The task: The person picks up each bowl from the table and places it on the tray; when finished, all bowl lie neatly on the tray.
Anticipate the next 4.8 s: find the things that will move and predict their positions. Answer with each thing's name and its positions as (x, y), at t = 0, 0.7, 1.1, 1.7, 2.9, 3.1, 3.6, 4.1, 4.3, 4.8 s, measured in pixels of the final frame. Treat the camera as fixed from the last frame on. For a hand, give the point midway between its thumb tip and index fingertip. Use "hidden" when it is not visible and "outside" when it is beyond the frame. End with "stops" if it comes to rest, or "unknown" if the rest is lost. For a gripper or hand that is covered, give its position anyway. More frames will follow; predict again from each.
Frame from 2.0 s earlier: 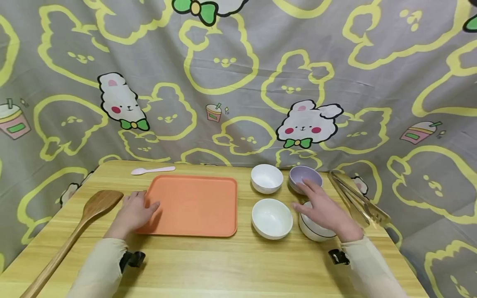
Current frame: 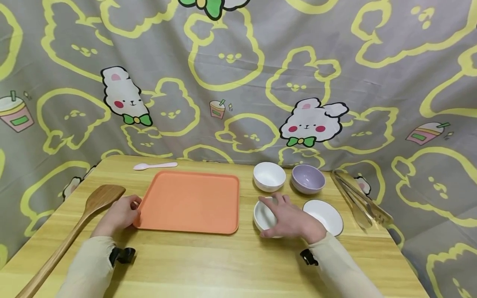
cream white bowl: (274, 218) (264, 208) (250, 192) (225, 184) (192, 174) (187, 174) (177, 176) (174, 176) stops
right hand: (260, 217) (251, 207) (237, 191) (213, 187) (178, 176) (173, 178) (162, 179) (158, 178) stops

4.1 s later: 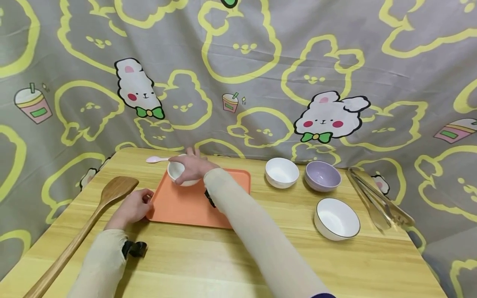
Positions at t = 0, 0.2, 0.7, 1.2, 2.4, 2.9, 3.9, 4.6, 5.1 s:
right hand: (170, 172) (169, 173) (169, 172) (176, 167) (255, 182) (296, 191) (331, 212) (323, 216) (323, 216)

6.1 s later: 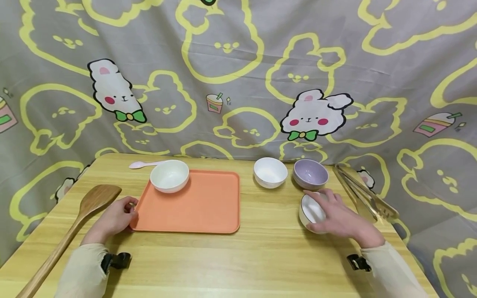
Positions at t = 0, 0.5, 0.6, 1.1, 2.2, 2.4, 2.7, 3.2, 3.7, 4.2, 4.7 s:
white bowl with dark rim: (319, 213) (309, 211) (307, 210) (289, 204) (246, 185) (241, 181) (233, 178) (225, 177) (221, 177) stops
right hand: (307, 210) (296, 211) (293, 210) (276, 207) (232, 187) (226, 182) (219, 179) (211, 177) (208, 178) (206, 179) (210, 178)

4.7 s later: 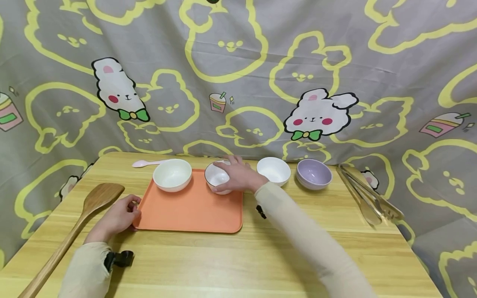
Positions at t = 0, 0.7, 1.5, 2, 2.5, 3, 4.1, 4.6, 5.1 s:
purple bowl: (314, 175) (314, 175) (314, 175) (314, 175) (314, 173) (314, 173) (319, 181) (316, 184) (311, 189)
right hand: (213, 177) (255, 175) (294, 172) (300, 169) (301, 168) (301, 168) (307, 177) (304, 181) (298, 188)

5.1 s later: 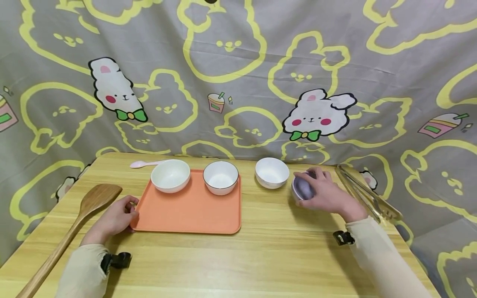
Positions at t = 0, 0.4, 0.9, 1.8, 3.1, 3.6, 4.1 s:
purple bowl: (310, 190) (303, 194) (294, 200) (275, 202) (233, 201) (217, 205) (200, 208)
right hand: (297, 189) (290, 195) (280, 202) (260, 206) (218, 208) (200, 213) (182, 218)

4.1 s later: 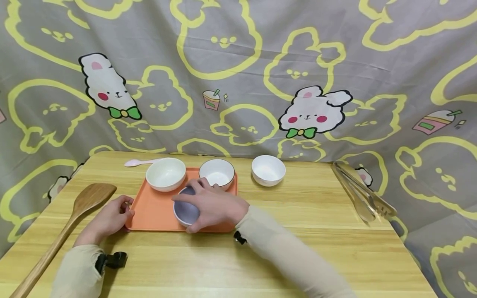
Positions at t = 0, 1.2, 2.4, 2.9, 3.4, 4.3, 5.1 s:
purple bowl: (195, 207) (160, 210) (156, 211) stops
right hand: (177, 217) (141, 220) (136, 220) (135, 220) (134, 219) (184, 190) (246, 179)

